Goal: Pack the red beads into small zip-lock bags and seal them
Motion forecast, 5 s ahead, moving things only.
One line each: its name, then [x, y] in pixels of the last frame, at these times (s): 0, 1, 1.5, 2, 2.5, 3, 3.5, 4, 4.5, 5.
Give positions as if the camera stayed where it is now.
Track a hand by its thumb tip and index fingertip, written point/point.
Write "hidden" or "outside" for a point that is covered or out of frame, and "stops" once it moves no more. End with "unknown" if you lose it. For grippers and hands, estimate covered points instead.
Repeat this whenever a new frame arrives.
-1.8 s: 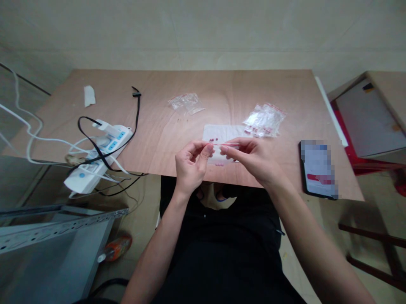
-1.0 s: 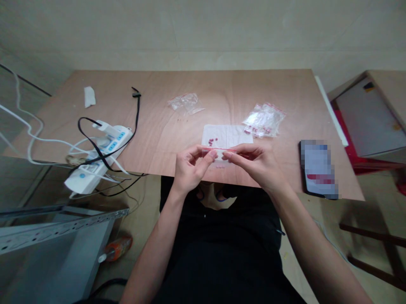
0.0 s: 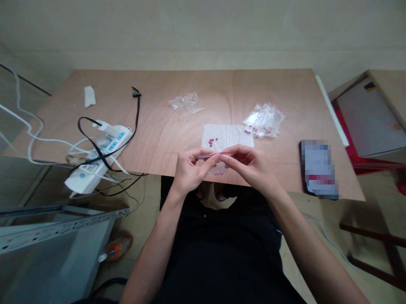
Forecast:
small clear zip-lock bag with red beads: [219, 165] [226, 158] hidden hidden hidden hidden hidden hidden hidden hidden
small clear zip-lock bag: [190, 103] [190, 103] [190, 103] [190, 101] [211, 133] [212, 156] [221, 168] [221, 168] [217, 164] [199, 166]
left hand: [223, 157]/[220, 158] [224, 149]/[221, 153] [190, 114]/[188, 107] [189, 103]/[189, 108] [195, 135]/[201, 143] [185, 149]/[192, 156] [220, 163]/[218, 166] [220, 166]/[216, 178] [224, 173]/[220, 162] [218, 172]/[206, 163]
right hand: [220, 159]/[220, 160] [229, 153]/[223, 154] [276, 105]/[290, 94] [285, 122]/[288, 113] [213, 142]/[209, 142] [224, 156]/[220, 162] [219, 167]/[216, 169] [223, 172]/[215, 170] [216, 171]/[207, 172] [217, 140]/[209, 138]

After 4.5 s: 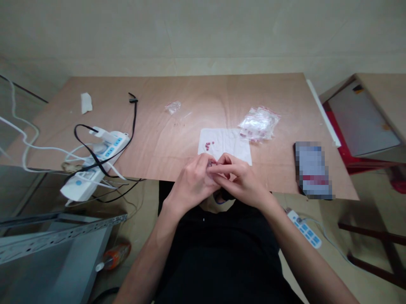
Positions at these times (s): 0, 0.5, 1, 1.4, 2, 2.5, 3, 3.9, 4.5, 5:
small clear zip-lock bag: [213, 170] [196, 172] [189, 170] [189, 168] [209, 164] [213, 162] [220, 165] [221, 169] [223, 169] [229, 160]
pinch of red beads: [211, 144] [211, 144] [209, 143] [210, 142] hidden hidden [227, 179] [227, 180] [226, 178] [235, 169]
left hand: [221, 177]/[217, 166] [215, 176]/[203, 168] [208, 174]/[198, 167] [207, 172]/[197, 166] [219, 167]/[212, 159] [227, 170]/[210, 151] [214, 157]/[211, 157] [222, 160]/[220, 162] [225, 163]/[223, 165] [219, 153]/[223, 159]
right hand: [213, 176]/[204, 177] [214, 143]/[206, 142] [211, 141]/[207, 145] [212, 140]/[209, 144] [220, 162]/[209, 166] [213, 168]/[216, 172] [223, 161]/[226, 143] [223, 165]/[223, 163] [226, 164]/[224, 166] [233, 155]/[230, 156]

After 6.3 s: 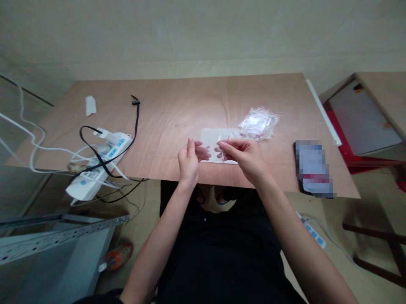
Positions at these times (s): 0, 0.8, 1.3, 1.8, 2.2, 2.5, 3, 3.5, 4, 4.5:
small clear zip-lock bag: [211, 148] [219, 164] [222, 170] [216, 165] [214, 169] [216, 176] [208, 171] [189, 166] [187, 163] [188, 158]
left hand: [189, 134]/[200, 145] [220, 159]/[218, 161] [219, 168]/[215, 171] [210, 172]/[209, 178] [209, 162]/[209, 178] [232, 195]/[225, 153] [217, 173]/[209, 166] [202, 166]/[193, 156] [201, 162]/[193, 153] [202, 159]/[193, 149]
right hand: [218, 144]/[216, 147] [221, 161]/[219, 157] [224, 168]/[227, 165] [228, 165]/[217, 167] [216, 172]/[208, 168] [221, 170]/[209, 170] [220, 160]/[218, 159] [208, 149]/[205, 152] [214, 147]/[207, 149] [213, 142]/[208, 142]

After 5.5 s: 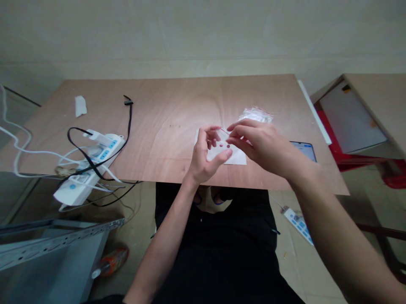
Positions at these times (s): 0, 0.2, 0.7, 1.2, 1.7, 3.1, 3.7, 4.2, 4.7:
small clear zip-lock bag: [223, 143] [225, 146] [221, 152] [224, 157] [225, 156] hidden hidden hidden hidden
pile of filled zip-lock bags: [255, 117] [255, 117] [255, 117] [255, 117] [255, 117] [253, 121] [258, 111] [166, 120] [163, 140]
pinch of red beads: [225, 146] [227, 149] [219, 164] [221, 169] hidden hidden hidden hidden hidden
left hand: [233, 148]/[220, 131] [221, 137]/[218, 138] [223, 142]/[221, 145] [223, 146]/[222, 149] [229, 149]/[226, 150] [183, 138]/[192, 145] [177, 144]/[186, 150] [152, 145]/[162, 146] [154, 149]/[148, 155]
right hand: [227, 140]/[229, 146] [231, 138]/[229, 142] [222, 143]/[223, 147] [225, 148]/[231, 151] [228, 146]/[232, 152] [249, 124]/[259, 108] [260, 108]/[270, 103] [172, 119]/[181, 109] [191, 137]/[192, 123]

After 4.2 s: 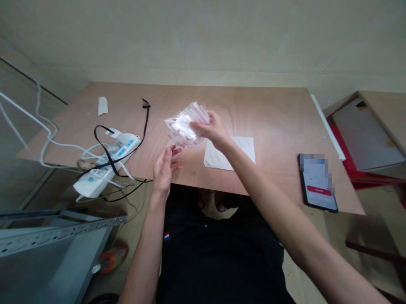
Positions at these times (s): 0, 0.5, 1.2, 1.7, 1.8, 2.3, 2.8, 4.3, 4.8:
small clear zip-lock bag: hidden hidden [177, 146] [203, 162] [201, 161] [203, 161] [218, 170] [242, 174] [232, 178]
pile of filled zip-lock bags: [187, 125] [184, 142] stops
left hand: [172, 146]/[178, 148] [169, 150]/[163, 155] [178, 153]/[173, 152] [199, 155]/[195, 157] [200, 156]/[199, 158] [209, 162]/[204, 165] [219, 166]/[216, 171] [211, 154]/[229, 158] [233, 150]/[239, 158]
right hand: [190, 124]/[198, 115] [206, 142]/[208, 129] [195, 151]/[195, 147] [203, 164]/[198, 163] [202, 166]/[197, 162] [202, 168]/[196, 169] [216, 172]/[214, 175] [229, 183]/[225, 168] [229, 154]/[229, 169]

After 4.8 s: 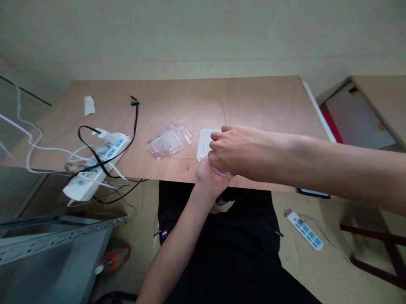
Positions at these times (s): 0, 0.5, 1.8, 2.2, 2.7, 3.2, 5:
small clear zip-lock bag: hidden hidden hidden [194, 153] [218, 160] [231, 163] [229, 167]
small clear zip-lock bag: [221, 171] hidden [262, 132] [262, 132] [262, 132] [262, 132] hidden
left hand: [222, 143]/[229, 151] [217, 138]/[218, 152] [172, 140]/[170, 144] [190, 143]/[186, 151] [219, 153]/[219, 161] [223, 163]/[218, 171] unknown

